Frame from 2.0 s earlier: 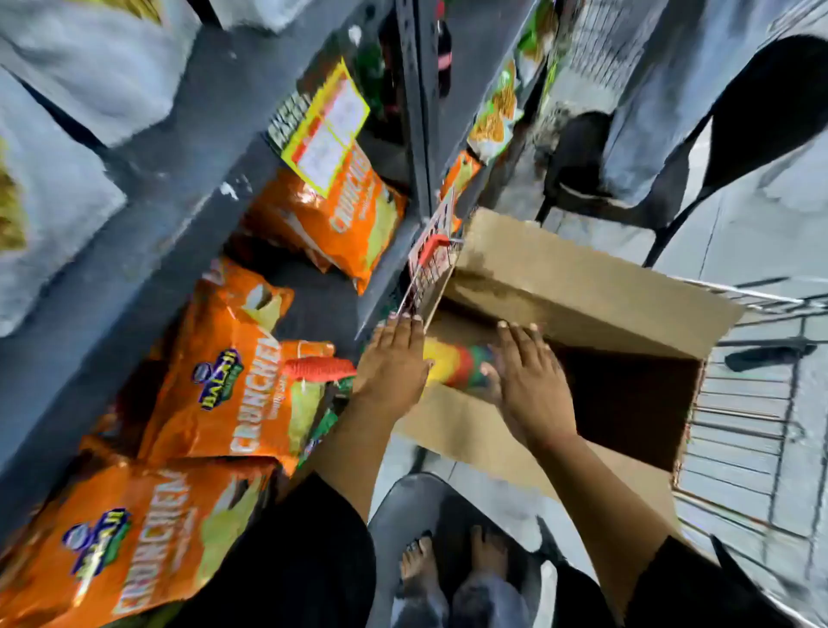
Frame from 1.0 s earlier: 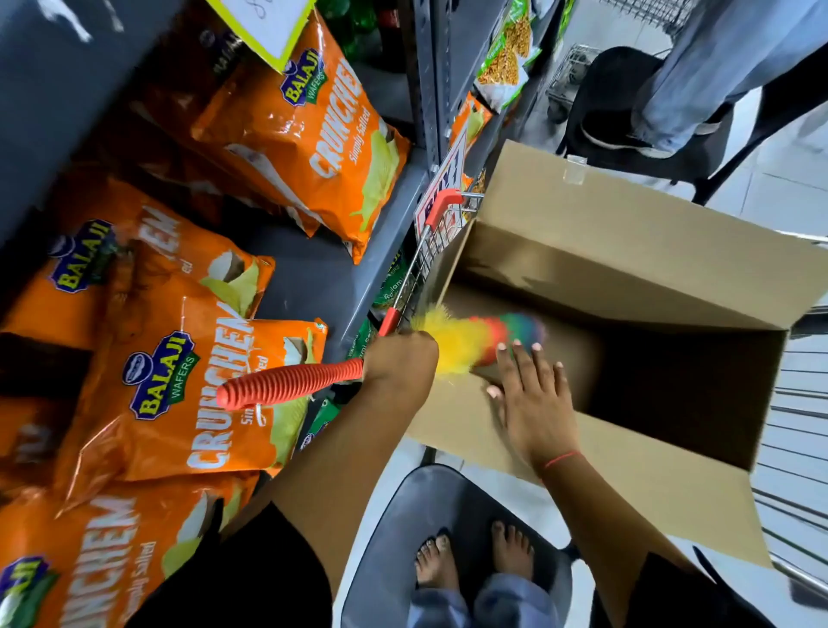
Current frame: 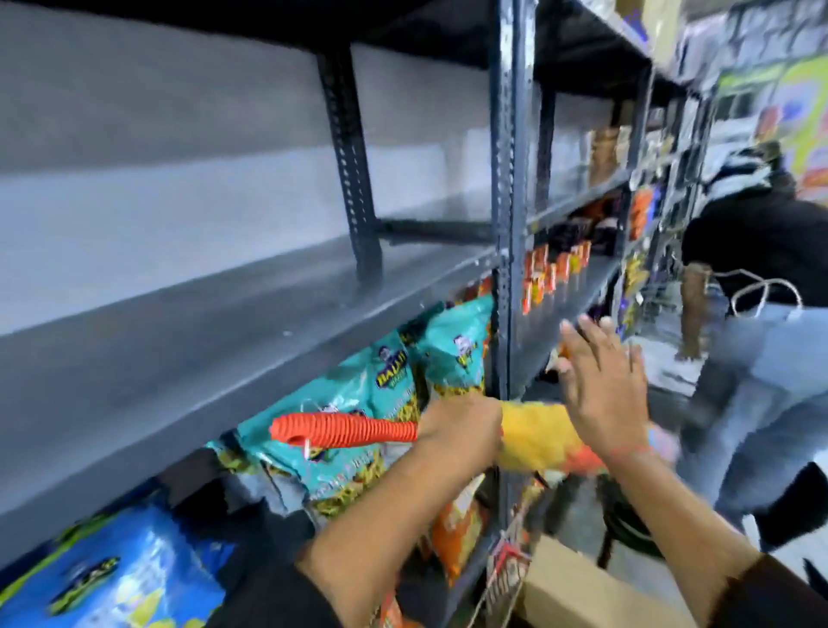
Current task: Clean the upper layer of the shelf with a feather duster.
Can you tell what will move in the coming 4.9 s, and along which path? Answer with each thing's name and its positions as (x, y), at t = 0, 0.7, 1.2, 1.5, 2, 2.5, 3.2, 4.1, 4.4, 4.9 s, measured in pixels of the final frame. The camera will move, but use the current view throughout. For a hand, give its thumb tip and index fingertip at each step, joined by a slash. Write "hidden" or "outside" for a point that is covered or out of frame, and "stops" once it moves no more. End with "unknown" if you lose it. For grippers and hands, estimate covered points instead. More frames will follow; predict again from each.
rainbow feather duster with red ribbed handle: (524, 435) (281, 293) (201, 312) (243, 327) (207, 287) (237, 333) outside outside hidden hidden
left hand: (487, 419)/(482, 414) (239, 303)/(237, 327) (157, 317)/(129, 356) (202, 325)/(180, 361) (177, 300)/(152, 328) (181, 347)/(153, 390) outside unknown
right hand: (561, 353)/(563, 329) (409, 235)/(416, 239) (344, 276)/(353, 246) (344, 277)/(358, 234) (342, 280)/(348, 240) (338, 283)/(347, 241) (233, 303)/(256, 242) outside outside unknown

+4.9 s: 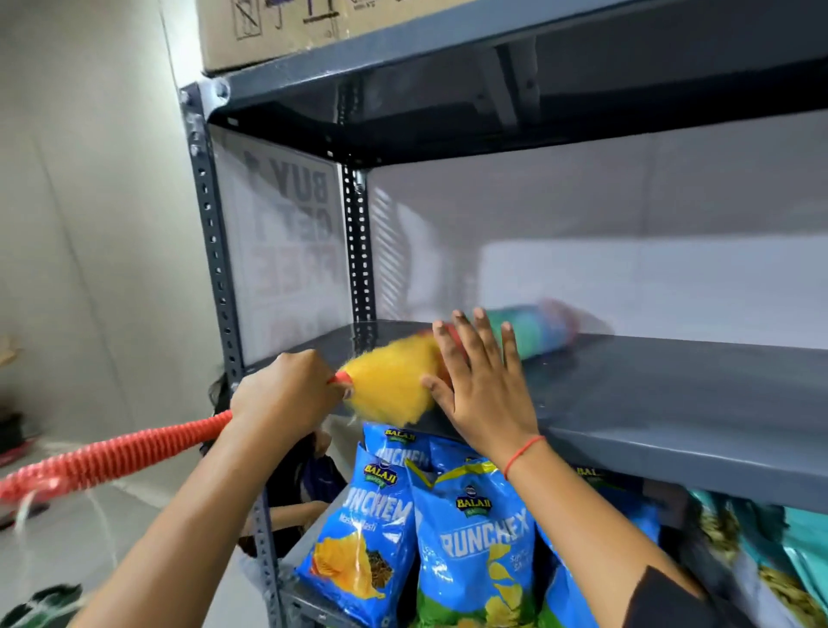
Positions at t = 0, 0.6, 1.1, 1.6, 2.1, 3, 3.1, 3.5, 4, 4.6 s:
rainbow feather duster with red ribbed handle: (382, 379) (312, 387) (296, 371) (278, 368) (412, 384) (656, 392) (676, 379) (773, 385) outside outside
left hand: (348, 372)/(328, 380) (282, 380)/(256, 391) (257, 373)/(229, 393) (252, 370)/(229, 382) (381, 381)/(369, 384) (614, 381)/(605, 379) (639, 374)/(621, 370) (719, 385)/(691, 385) (821, 382)/(792, 389) outside
right hand: (423, 361)/(445, 318) (381, 376)/(402, 332) (384, 374)/(411, 339) (388, 370)/(416, 342) (459, 363)/(485, 328) (767, 413)/(809, 372) (785, 416)/(821, 375) outside outside outside

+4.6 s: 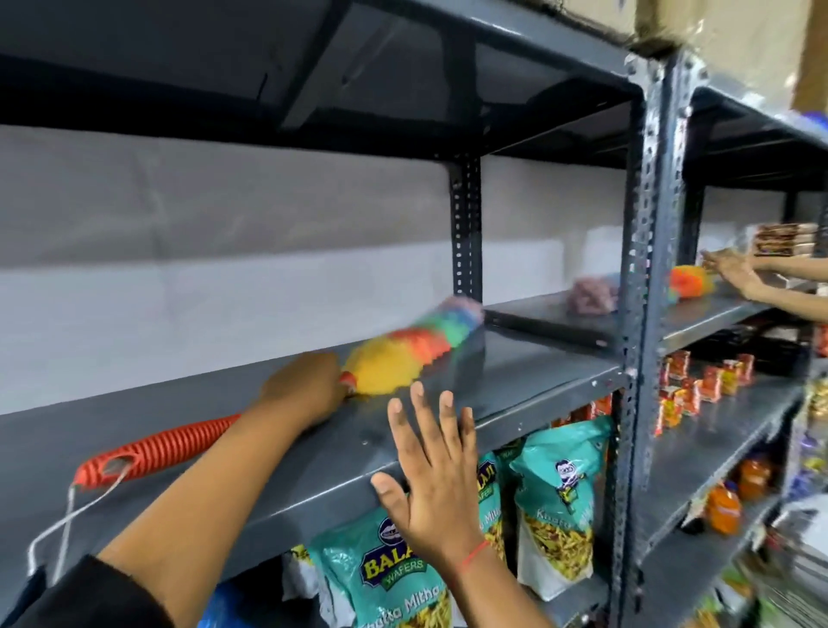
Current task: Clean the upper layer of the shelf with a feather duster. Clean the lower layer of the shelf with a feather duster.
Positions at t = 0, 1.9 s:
rainbow feather duster with red ribbed handle: (378, 368) outside
left hand: (351, 375)/(329, 385) outside
right hand: (377, 454)/(397, 386) outside

